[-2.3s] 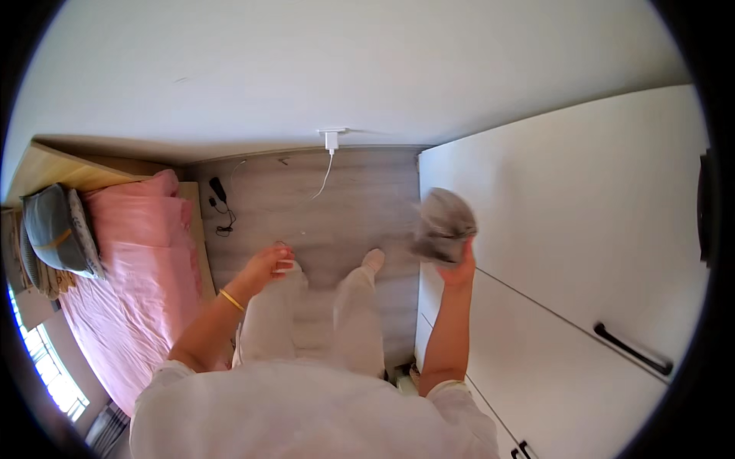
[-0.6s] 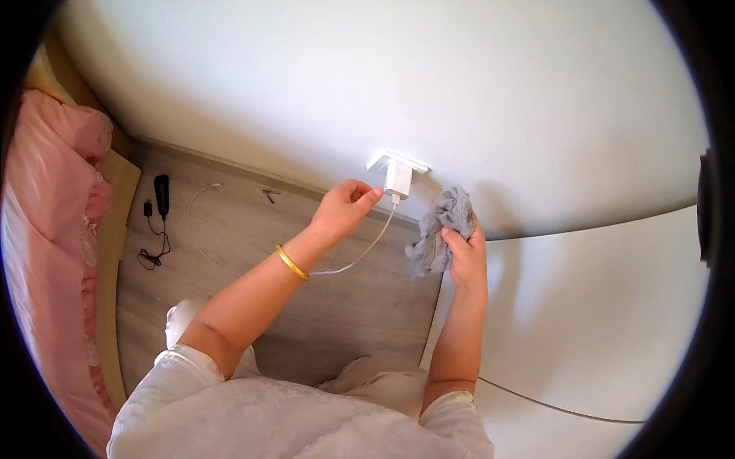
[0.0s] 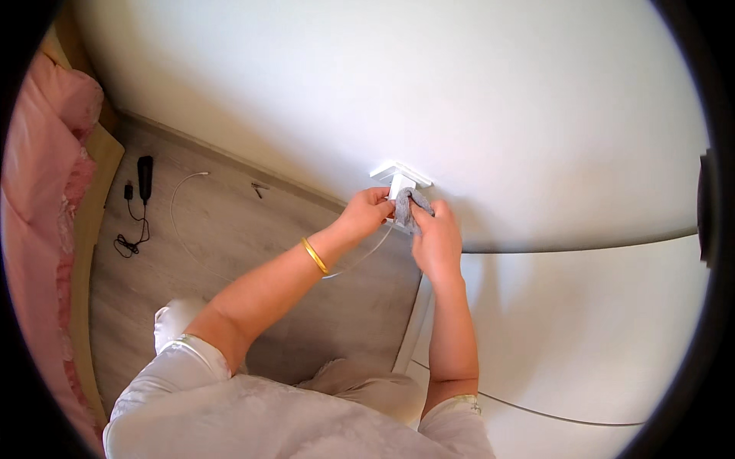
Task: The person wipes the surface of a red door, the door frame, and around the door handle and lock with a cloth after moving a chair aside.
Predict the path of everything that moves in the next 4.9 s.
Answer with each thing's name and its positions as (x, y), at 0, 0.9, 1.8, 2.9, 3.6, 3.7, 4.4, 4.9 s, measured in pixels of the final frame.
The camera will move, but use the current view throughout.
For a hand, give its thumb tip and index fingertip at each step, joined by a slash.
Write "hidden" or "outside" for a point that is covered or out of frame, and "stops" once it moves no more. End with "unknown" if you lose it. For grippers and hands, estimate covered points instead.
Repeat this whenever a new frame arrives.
grey cleaning cloth: (410, 209) (410, 187) (416, 188) (365, 182) (370, 212) (389, 225) (416, 190) (354, 215)
left hand: (397, 200)/(403, 196) (392, 190)/(399, 197) (395, 196)/(396, 195) (333, 170)/(335, 165) (344, 179)/(348, 175) (348, 178)/(352, 176) (387, 198)/(387, 194) (358, 186)/(358, 185)
right hand: (424, 219)/(412, 195) (417, 200)/(410, 173) (424, 204)/(424, 179) (360, 203)/(372, 176) (368, 220)/(382, 197) (394, 221)/(411, 201) (408, 205)/(423, 181) (361, 208)/(380, 189)

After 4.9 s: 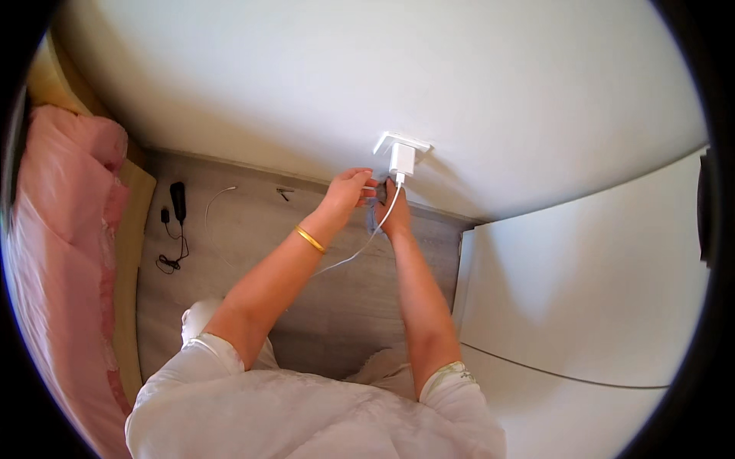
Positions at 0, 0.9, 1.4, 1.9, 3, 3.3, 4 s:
grey cleaning cloth: (378, 202) (382, 182) (380, 179) (391, 181) (391, 213) (441, 317) hidden
left hand: (367, 168)/(371, 169) (368, 178)/(369, 182) (365, 175)/(364, 182) (362, 174)/(360, 180) (263, 340)/(261, 316) (261, 404)/(257, 379) outside
right hand: (383, 194)/(399, 171) (394, 180)/(410, 166) (383, 186)/(393, 160) (393, 185)/(402, 164) (396, 222)/(404, 198) (462, 319)/(447, 296) unknown

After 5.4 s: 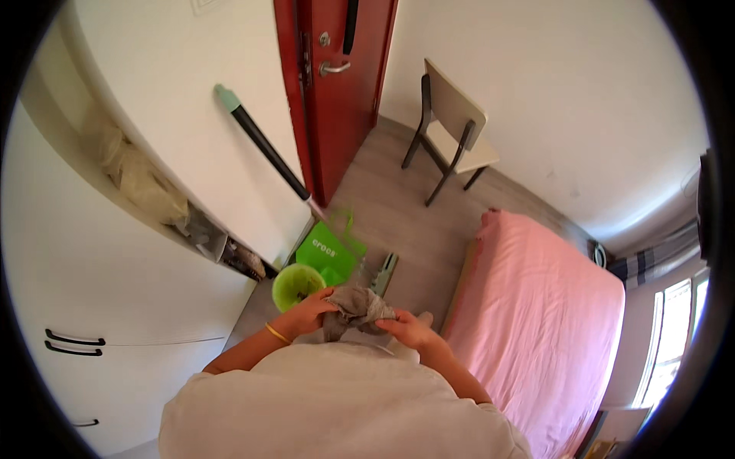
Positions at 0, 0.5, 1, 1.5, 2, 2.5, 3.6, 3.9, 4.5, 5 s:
grey cleaning cloth: (355, 310) (484, 229) (509, 179) (516, 154) (515, 127) (498, 92) (498, 19) (492, 17) (484, 32) outside
cream chair with dark legs: (450, 135) (450, 135) (450, 135) (450, 137) (442, 163) (447, 170) (443, 148) (443, 148) (443, 148) hidden
left hand: (340, 308)/(350, 292) (482, 226)/(482, 211) (450, 114)/(440, 129) (446, 115)/(437, 118) (449, 179)/(438, 182) (437, 191)/(424, 200) (462, 193)/(461, 207) (460, 197)/(461, 213) (367, 22)/(344, 21) outside
right hand: (377, 320)/(369, 315) (490, 232)/(474, 227) (511, 178)/(502, 172) (521, 152)/(513, 149) (519, 123)/(511, 122) (504, 79)/(496, 77) (496, 10)/(498, 4) (499, 11)/(501, 7) (485, 24)/(487, 22) outside

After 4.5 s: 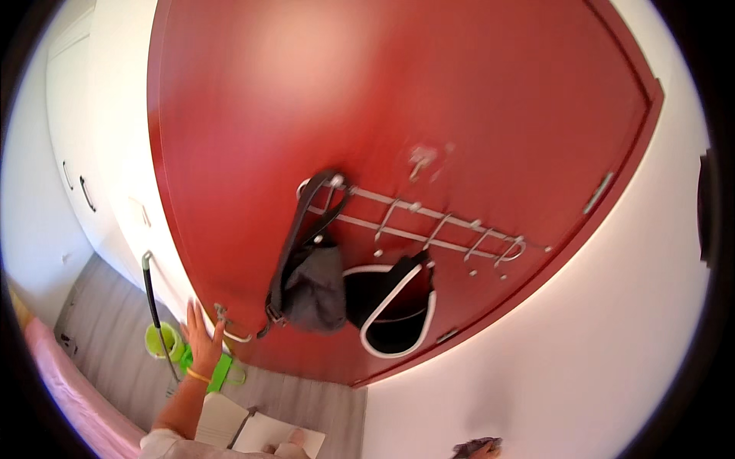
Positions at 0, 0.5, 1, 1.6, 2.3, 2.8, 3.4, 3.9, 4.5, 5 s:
grey cleaning cloth: (475, 448) (582, 281) (598, 81) (606, 53) outside outside (605, 25) (614, 38) (603, 195) (554, 54)
left hand: (221, 323)/(195, 301) (299, 123)/(264, 76) (310, 137)/(278, 88) (173, 50)/(143, 23) (166, 54)/(155, 29) (163, 56)/(151, 29) (162, 35)/(151, 34) (141, 40)/(120, 43) stops
right hand: (490, 442)/(501, 441) (608, 282)/(600, 262) (579, 39)/(594, 51) (582, 6)/(596, 23) unknown

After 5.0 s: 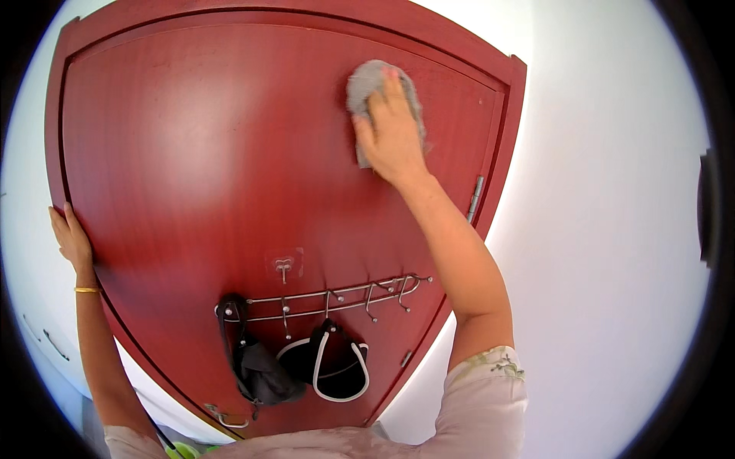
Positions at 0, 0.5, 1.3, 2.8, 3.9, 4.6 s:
grey cleaning cloth: (382, 106) (445, 128) (359, 61) (125, 259) (84, 126) (100, 191)
left hand: (65, 203)/(50, 203) (66, 203)/(50, 203) (71, 205)/(51, 205) (76, 217)/(64, 202) (100, 282)/(83, 272) (98, 287)/(82, 276)
right hand: (360, 115)/(370, 89) (435, 109)/(449, 98) (317, 44)/(335, 55) (136, 284)/(122, 270) (70, 153)/(69, 125) (95, 227)/(86, 199)

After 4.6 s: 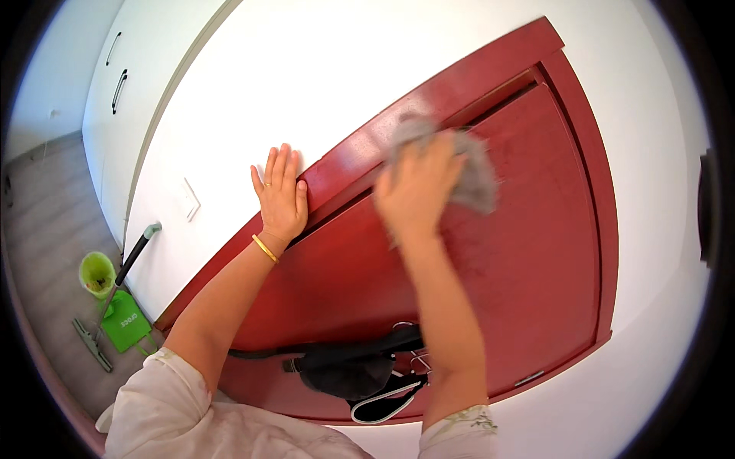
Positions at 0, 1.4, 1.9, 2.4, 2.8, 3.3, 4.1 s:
grey cleaning cloth: (442, 166) (497, 321) (458, 393) (502, 393) (414, 410) (478, 397) (527, 305)
left hand: (300, 179)/(294, 148) (295, 158)/(285, 131) (415, 198)/(414, 157) (407, 188)/(405, 148) (417, 195)/(416, 153) (420, 201)/(420, 160) (428, 214)/(427, 173)
right hand: (392, 166)/(413, 139) (483, 315)/(501, 307) (461, 386)/(466, 390) (511, 385)/(511, 389) (426, 401)/(424, 404) (475, 395)/(484, 391) (524, 297)/(545, 291)

